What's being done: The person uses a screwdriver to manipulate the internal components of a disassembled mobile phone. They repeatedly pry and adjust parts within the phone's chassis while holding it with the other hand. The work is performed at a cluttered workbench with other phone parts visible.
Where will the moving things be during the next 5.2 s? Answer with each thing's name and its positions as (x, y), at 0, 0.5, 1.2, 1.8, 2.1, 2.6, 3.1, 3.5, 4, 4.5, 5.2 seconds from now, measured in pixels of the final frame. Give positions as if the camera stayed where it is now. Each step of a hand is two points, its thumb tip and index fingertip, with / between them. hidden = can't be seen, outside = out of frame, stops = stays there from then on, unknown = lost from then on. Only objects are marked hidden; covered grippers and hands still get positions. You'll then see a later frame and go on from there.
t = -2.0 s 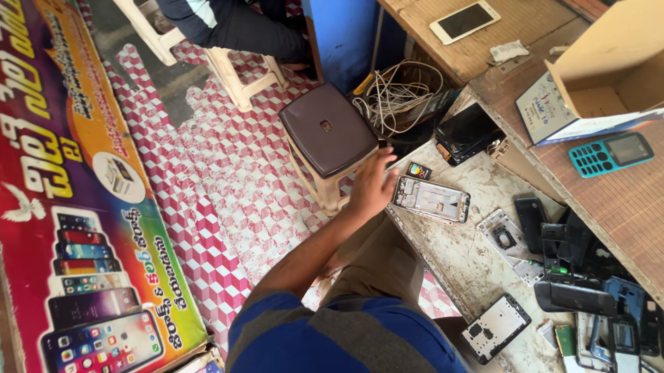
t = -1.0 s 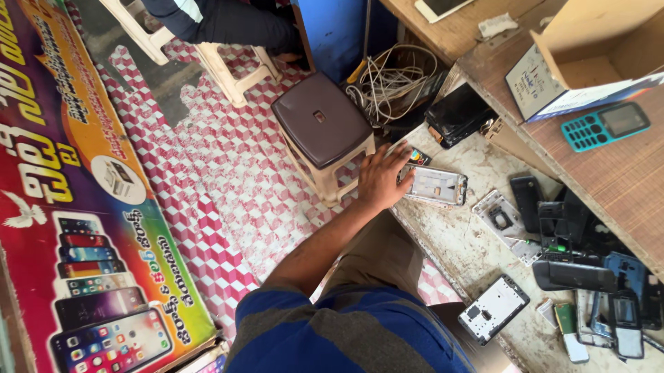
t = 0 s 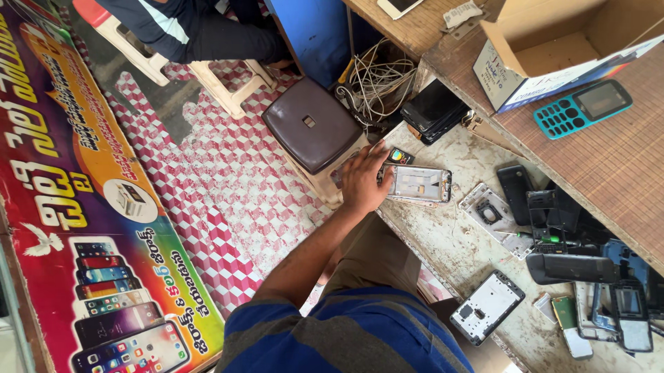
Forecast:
black phone chassis with white metal plate: (488, 307) (488, 307) (488, 307) (509, 287) (508, 288) (494, 284) (493, 288) (493, 280) (487, 284) stops
white and black precision screwdriver: hidden outside (554, 331) (548, 306) (551, 314) (564, 327) (556, 322) (524, 322) (514, 315) stops
left hand: (389, 170)/(386, 150) (396, 168)/(396, 146) (417, 161)/(421, 146) (472, 234)/(484, 217) (528, 272)/(563, 264) (505, 250)/(537, 264) (505, 249)/(540, 268) (506, 242)/(541, 274) (505, 248)/(540, 284) (503, 248)/(534, 285) (506, 249)/(534, 285)

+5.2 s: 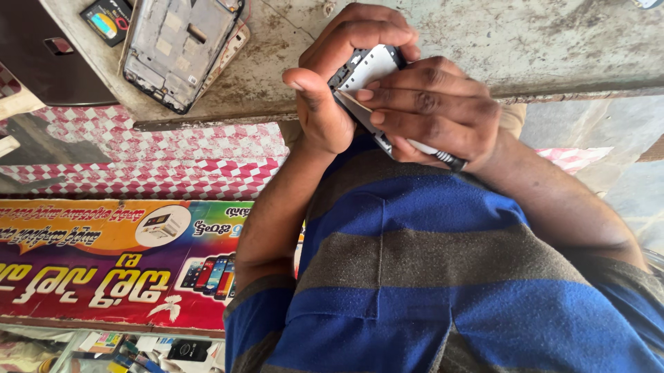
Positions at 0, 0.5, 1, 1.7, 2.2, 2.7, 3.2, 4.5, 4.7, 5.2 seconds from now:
white and black precision screwdriver: (405, 135) (412, 133) (411, 131) (414, 134) (407, 129) (414, 126) (414, 122) (413, 127) (413, 122) (415, 128)
right hand: (377, 136)/(382, 121) (384, 129)/(393, 120) (378, 132)/(387, 119) (386, 132)/(392, 124) (377, 125)/(380, 116) (383, 118)/(386, 112) (385, 121)/(387, 112) (386, 127)/(387, 117) stops

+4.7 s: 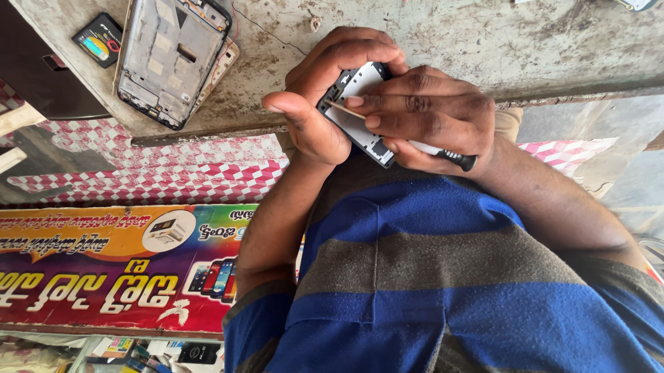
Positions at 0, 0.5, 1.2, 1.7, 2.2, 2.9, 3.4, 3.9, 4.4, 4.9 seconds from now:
white and black precision screwdriver: (404, 135) (406, 140) (404, 137) (406, 135) (408, 134) (410, 133) (412, 133) (410, 133) (415, 125) (414, 124)
left hand: (264, 114)/(386, 59) (261, 117)/(385, 62) (268, 114)/(388, 59) (268, 114)/(387, 59) (270, 116)/(391, 59) (266, 112)/(389, 64) stops
right hand: (380, 138)/(379, 131) (380, 141)/(380, 130) (383, 136)/(381, 128) (381, 134)/(377, 122) (383, 134)/(378, 122) (384, 134)/(378, 123) (391, 132)/(382, 121) (387, 132)/(379, 119) (389, 129)/(382, 114) (390, 127)/(382, 111)

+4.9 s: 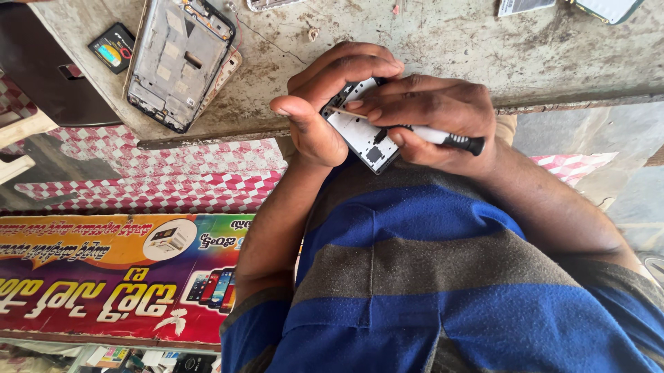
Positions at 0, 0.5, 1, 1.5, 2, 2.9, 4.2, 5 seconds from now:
left hand: (272, 117)/(388, 76) (273, 113)/(387, 77) (275, 117)/(388, 77) (273, 116)/(388, 79) (270, 113)/(384, 77) (263, 135)/(385, 78) (268, 129)/(386, 73) (267, 130)/(385, 73)

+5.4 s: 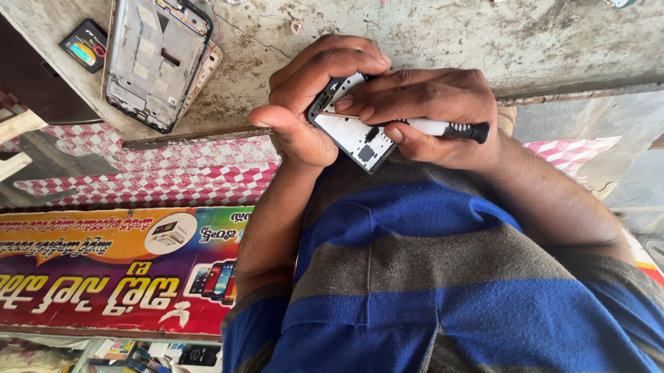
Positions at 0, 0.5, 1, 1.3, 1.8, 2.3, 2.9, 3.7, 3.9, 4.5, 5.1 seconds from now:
left hand: (250, 134)/(373, 69) (251, 135)/(374, 69) (252, 135)/(376, 70) (254, 135)/(375, 72) (252, 136)/(375, 70) (255, 138)/(372, 71) (255, 140)/(374, 69) (263, 139)/(374, 69) (266, 139)/(375, 69) (251, 138)/(372, 73) (257, 139)/(372, 74)

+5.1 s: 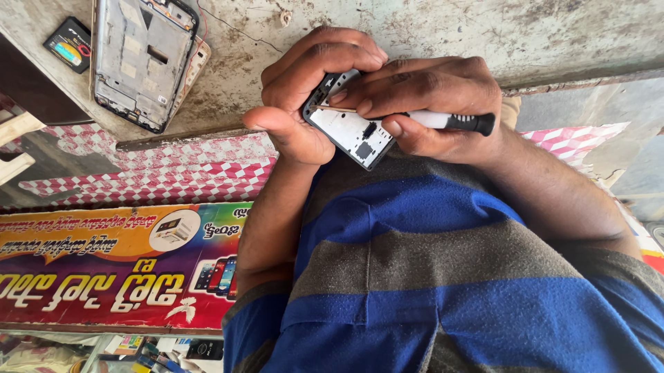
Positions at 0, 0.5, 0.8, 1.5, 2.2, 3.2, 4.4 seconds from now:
black phone chassis with white metal plate: (351, 118) (351, 118) (350, 119) (346, 140) (344, 161) stops
white and black precision screwdriver: (409, 116) (409, 114) (403, 122) (397, 129) (383, 157) (376, 154) (379, 159)
left hand: (247, 135)/(368, 65) (246, 133)/(366, 65) (244, 134)/(367, 67) (239, 142)/(359, 79) (228, 157)/(349, 91) (226, 147)/(345, 94) (226, 145)/(346, 96)
right hand: (383, 123)/(373, 112) (380, 120)/(371, 111) (378, 127)/(371, 118) (378, 140)/(363, 131) (362, 164)/(346, 153) (355, 156)/(346, 146) (354, 161)/(346, 151)

